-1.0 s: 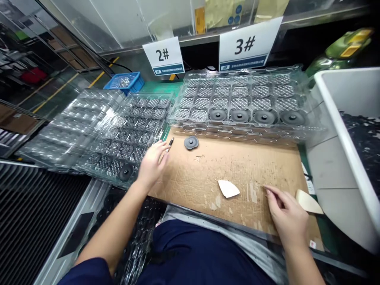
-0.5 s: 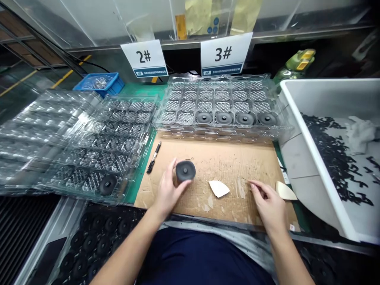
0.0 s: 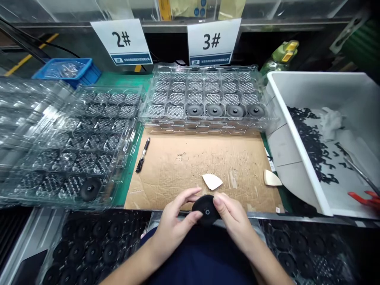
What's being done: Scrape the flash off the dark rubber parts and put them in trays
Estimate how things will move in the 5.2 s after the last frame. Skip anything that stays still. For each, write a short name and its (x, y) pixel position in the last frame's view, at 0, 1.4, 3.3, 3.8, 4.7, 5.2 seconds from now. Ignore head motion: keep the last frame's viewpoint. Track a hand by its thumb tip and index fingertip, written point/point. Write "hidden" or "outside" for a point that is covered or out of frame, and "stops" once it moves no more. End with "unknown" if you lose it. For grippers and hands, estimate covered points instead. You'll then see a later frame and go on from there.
dark round rubber disc: (206, 211) (171, 197) hidden (188, 198) (187, 205) (181, 202)
white wedge-shaped pad: (212, 181) (213, 171) hidden (208, 182) (182, 181) (183, 219)
left hand: (201, 214)/(199, 190) (159, 198)/(172, 183) unknown
right hand: (211, 199)/(212, 214) (215, 180)/(212, 171) (202, 219)/(181, 213) (208, 191)/(206, 178) (190, 207)/(178, 192) (194, 214)/(181, 200)

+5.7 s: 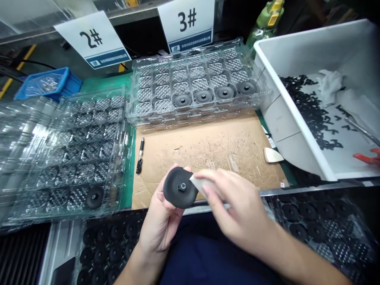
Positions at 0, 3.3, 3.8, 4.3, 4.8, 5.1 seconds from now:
dark round rubber disc: (180, 188) hidden (177, 193) (172, 187) (178, 219) (184, 207)
white wedge-shaped pad: (203, 185) (180, 181) (208, 168) (162, 190) (189, 172) (205, 180)
right hand: (204, 198)/(191, 187) (195, 187)/(173, 184) (210, 174)/(201, 161) (181, 204)/(163, 186) (207, 179)/(187, 172) (211, 179)/(204, 172)

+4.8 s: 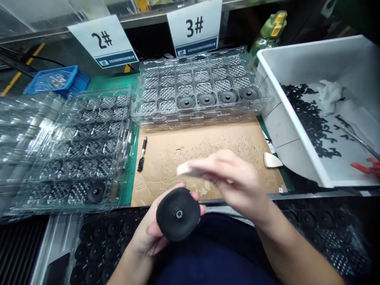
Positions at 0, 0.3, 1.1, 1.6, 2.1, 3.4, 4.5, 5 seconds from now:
dark round rubber disc: (178, 214) (185, 204) (199, 193) (195, 191) (193, 192) (66, 193) (72, 194) (72, 194)
white wedge-shaped pad: (190, 170) (205, 181) stops
left hand: (160, 227)/(185, 185) (165, 207)/(192, 180) (205, 213)/(175, 175) (178, 205)/(185, 183) (189, 198)/(193, 172) (47, 206)/(62, 200) (213, 236)/(220, 229) (219, 264)/(229, 260)
right hand: (207, 177)/(189, 169) (210, 180)/(204, 172) (216, 198)/(210, 182) (205, 200)/(195, 193) (203, 200)/(194, 194) (226, 168)/(220, 166) (222, 168)/(222, 164) (220, 171)/(220, 164)

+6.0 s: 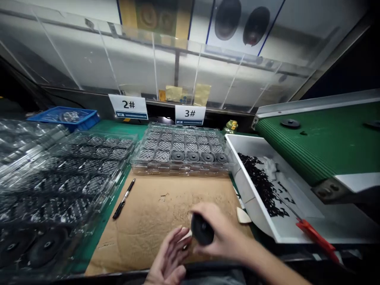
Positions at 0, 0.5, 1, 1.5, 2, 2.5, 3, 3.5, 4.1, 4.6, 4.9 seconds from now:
white wedge-shaped pad: (183, 236) (183, 236) (185, 228) (156, 230) (158, 235) (154, 263) (177, 241) outside (181, 231) (185, 221) (156, 238)
dark round rubber disc: (202, 229) (167, 257) (136, 225) (146, 237) (159, 252) (153, 245) (161, 250) outside (166, 258) (161, 239) (158, 253)
left hand: (177, 266)/(177, 227) (153, 255)/(163, 230) (122, 227)/(132, 213) (153, 239)/(163, 221) (149, 255)/(161, 224) (151, 254)/(159, 222) (148, 263)/(161, 226) (166, 258)/(186, 266) (152, 253)/(172, 235) (153, 244)/(163, 224) (157, 249)/(162, 229)
right hand: (197, 242)/(192, 207) (158, 283)/(163, 232) (180, 232)/(178, 221) (166, 238)/(158, 220) (162, 249)/(151, 230) (165, 262)/(151, 242) (181, 255)/(165, 240) (167, 264)/(151, 269) (185, 236)/(179, 225) (182, 233)/(177, 219) (161, 252)/(150, 239)

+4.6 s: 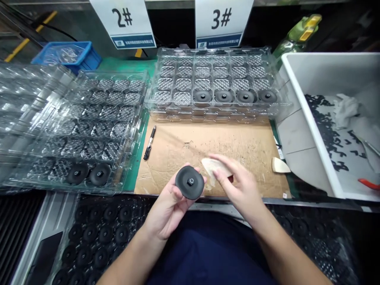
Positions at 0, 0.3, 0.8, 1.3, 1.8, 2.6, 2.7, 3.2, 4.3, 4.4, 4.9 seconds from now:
white wedge-shaped pad: (214, 168) (185, 184) (181, 205) (207, 163) (227, 168) (168, 191) (205, 165) (197, 171) (202, 186) (205, 181) (200, 212)
dark round rubber disc: (190, 182) (189, 195) (184, 191) (188, 200) (195, 200) (184, 191) (183, 190) (187, 187) (178, 194) (181, 195) (162, 186)
left hand: (183, 188)/(190, 169) (188, 193)/(191, 174) (186, 199)/(187, 170) (179, 204)/(193, 179) (189, 205)/(202, 180) unknown
right hand: (212, 179)/(206, 165) (194, 200)/(179, 186) (197, 210)/(179, 195) (214, 171)/(200, 158) (224, 181)/(219, 166) (201, 193)/(180, 186) (209, 174)/(195, 166) (211, 181)/(202, 160) (205, 181)/(196, 174) (209, 180)/(201, 173) (201, 199)/(190, 190)

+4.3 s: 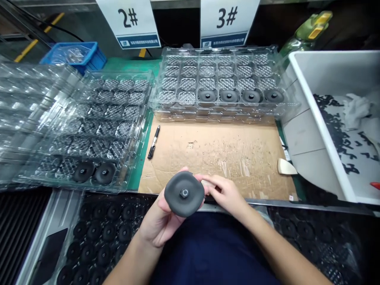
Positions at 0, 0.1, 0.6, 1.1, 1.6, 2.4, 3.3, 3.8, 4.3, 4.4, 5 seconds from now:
white wedge-shaped pad: (207, 186) (210, 181) (207, 213) (207, 169) stops
dark round rubber disc: (185, 194) (187, 195) (168, 186) (200, 191) (211, 185) (175, 95) (186, 95) stops
left hand: (166, 201)/(184, 173) (170, 201)/(189, 172) (159, 192)/(170, 165) (204, 213)/(178, 158) (200, 185)/(202, 170) (176, 93)/(173, 90) (181, 153)/(187, 147) stops
right hand: (210, 181)/(202, 174) (214, 181)/(206, 173) (208, 199)/(196, 190) (214, 184)/(208, 167) (223, 190)/(220, 190) (218, 126)/(218, 138) (210, 130)/(212, 136) unknown

